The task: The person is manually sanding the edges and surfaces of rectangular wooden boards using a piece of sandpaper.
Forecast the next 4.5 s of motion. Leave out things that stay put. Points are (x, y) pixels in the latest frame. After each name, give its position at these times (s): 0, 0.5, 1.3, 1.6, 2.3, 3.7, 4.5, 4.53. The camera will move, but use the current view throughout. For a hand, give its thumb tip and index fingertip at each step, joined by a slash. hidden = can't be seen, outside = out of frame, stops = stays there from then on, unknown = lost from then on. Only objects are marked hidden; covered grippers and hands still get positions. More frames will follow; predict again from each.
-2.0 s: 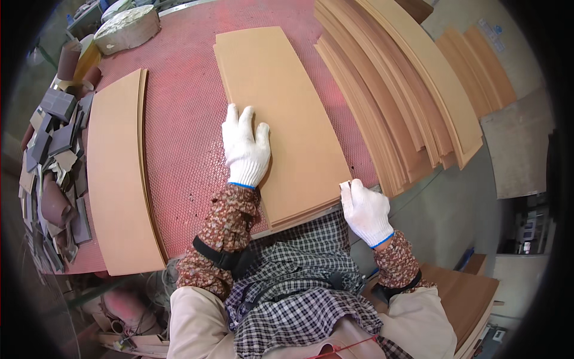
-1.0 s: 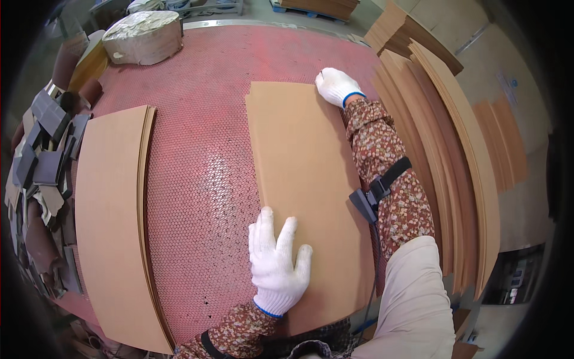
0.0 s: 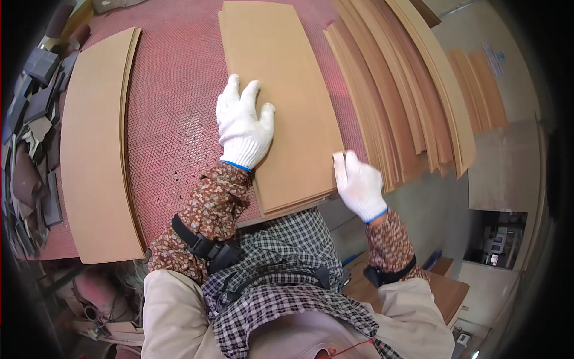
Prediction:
small folded sandpaper piece: (339, 155) (343, 191) (340, 191) (341, 189) (321, 122) (298, 36) (334, 189) (333, 191)
right hand: (336, 160)/(344, 163) (339, 194)/(347, 201) (337, 193)/(347, 203) (337, 192)/(347, 203) (318, 125)/(326, 129) (298, 37)/(303, 44) (329, 191)/(338, 200) (328, 193)/(337, 203)

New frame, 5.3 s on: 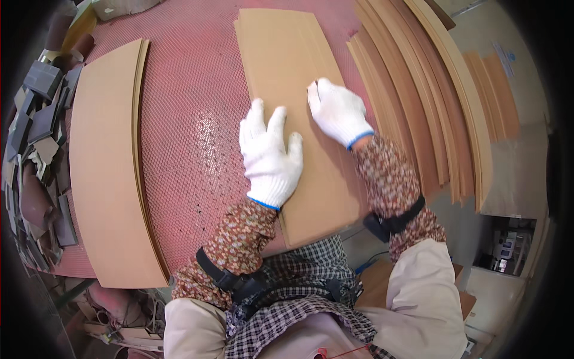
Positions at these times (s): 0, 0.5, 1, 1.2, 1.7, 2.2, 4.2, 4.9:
small folded sandpaper piece: (315, 83) (311, 32) (317, 13) (311, 60) (339, 211) (325, 232) (298, 84) (324, 231)
left hand: (292, 137)/(278, 110) (319, 191)/(308, 157) (317, 144)/(307, 107) (294, 137)/(281, 109) (286, 141)/(272, 118) (286, 144)/(274, 122) (285, 151)/(280, 131) (273, 140)/(271, 127)
right hand: (311, 88)/(321, 94) (309, 37)/(315, 41) (315, 16)/(320, 22) (308, 65)/(315, 70) (334, 217)/(341, 221) (321, 236)/(330, 244) (294, 90)/(303, 94) (319, 235)/(329, 244)

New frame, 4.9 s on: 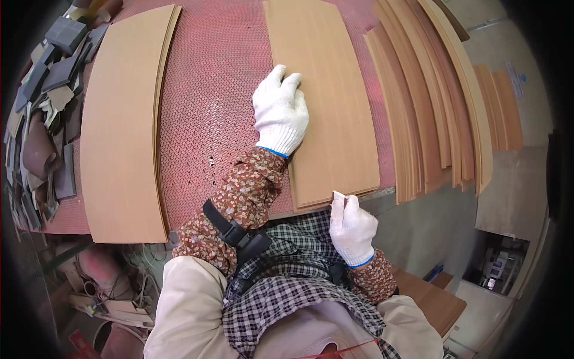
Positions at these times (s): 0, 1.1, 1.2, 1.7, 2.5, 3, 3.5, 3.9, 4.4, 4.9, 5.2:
small folded sandpaper piece: (339, 195) (314, 15) (309, 1) outside (311, 38) (328, 134) (384, 127) (369, 134) (383, 179) (339, 177) (336, 164)
thin rectangular wooden board: (326, 88) (326, 88) (326, 88) (334, 77) (328, 48) (328, 48) (328, 51) (324, 54) (335, 89) (339, 83) (339, 83)
left hand: (294, 90)/(294, 76) (307, 82)/(307, 64) (309, 94)/(312, 74) (318, 130)/(322, 107) (293, 74)/(289, 58) (297, 69)/(291, 53) (310, 104)/(300, 77) (310, 149)/(294, 115) (311, 197)/(307, 161) (318, 126)/(310, 90) (315, 120)/(310, 86)
right hand: (333, 199)/(342, 210) (311, 22)/(316, 28) (305, 9)/(310, 14) (307, 5)/(312, 8) (309, 44)/(317, 51) (323, 135)/(335, 145) (381, 130)/(384, 136) (367, 135)/(370, 143) (379, 181)/(383, 187) (334, 185)/(342, 186) (332, 168)/(342, 175)

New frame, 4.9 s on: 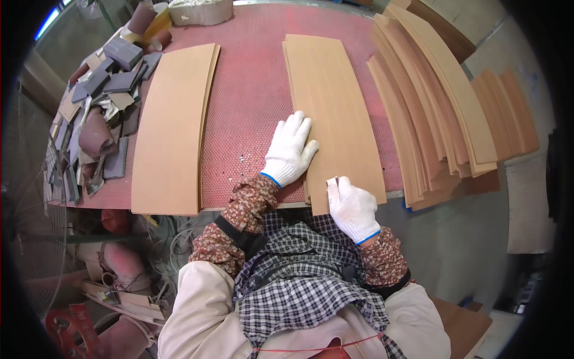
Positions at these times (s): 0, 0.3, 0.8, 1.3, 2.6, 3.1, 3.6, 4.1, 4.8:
small folded sandpaper piece: (333, 181) (328, 170) (313, 78) (307, 44) (336, 208) (321, 106) (308, 50) (312, 59) (377, 173)
left hand: (313, 143)/(305, 119) (310, 138)/(303, 115) (317, 158)/(309, 130) unknown
right hand: (328, 186)/(337, 190) (324, 172)/(334, 179) (312, 80)/(321, 85) (303, 46)/(311, 50) (332, 211)/(339, 219) (318, 108)/(327, 114) (305, 52)/(312, 56) (311, 58)/(314, 65) (373, 175)/(377, 182)

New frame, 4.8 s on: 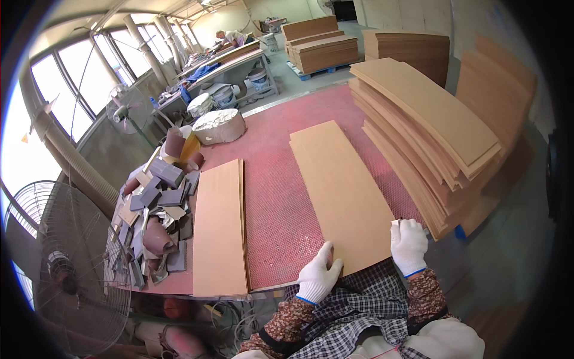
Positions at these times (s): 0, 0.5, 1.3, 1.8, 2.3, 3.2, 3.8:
small folded sandpaper piece: (396, 223) (362, 244) (253, 269) (255, 275) (392, 236) (380, 220) (337, 145)
thin rectangular wooden board: (343, 190) (321, 204) (227, 229) (218, 225) stops
left hand: (339, 260)/(327, 242) (285, 257)/(285, 249) (212, 277)/(201, 273) (201, 278)/(189, 274) (312, 219)/(301, 207) (321, 221)/(307, 206) (331, 242)/(316, 223)
right hand: (393, 226)/(399, 230) (359, 243)/(361, 244) (252, 277)/(260, 272) (259, 281)/(264, 275) (385, 239)/(393, 243) (377, 222)/(388, 225) (336, 149)/(342, 150)

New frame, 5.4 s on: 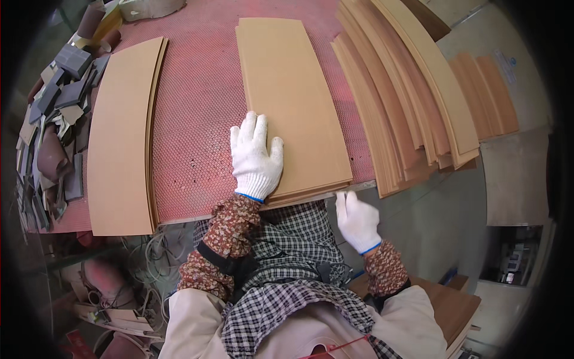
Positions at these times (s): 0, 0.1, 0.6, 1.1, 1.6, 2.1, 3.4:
small folded sandpaper piece: (342, 194) (348, 200) (345, 181) (324, 81) (313, 32) (313, 25) (327, 187)
left hand: (274, 141)/(260, 117) (277, 138)/(263, 114) (282, 133)/(267, 108) (293, 154)/(278, 125) (315, 205)/(299, 173) (326, 210)/(311, 178) (279, 141)/(265, 119)
right hand: (338, 197)/(346, 202) (342, 202)/(347, 205) (340, 184)/(350, 192) (323, 84)/(329, 90) (311, 35)/(315, 38) (310, 33)/(314, 36) (323, 190)/(333, 198)

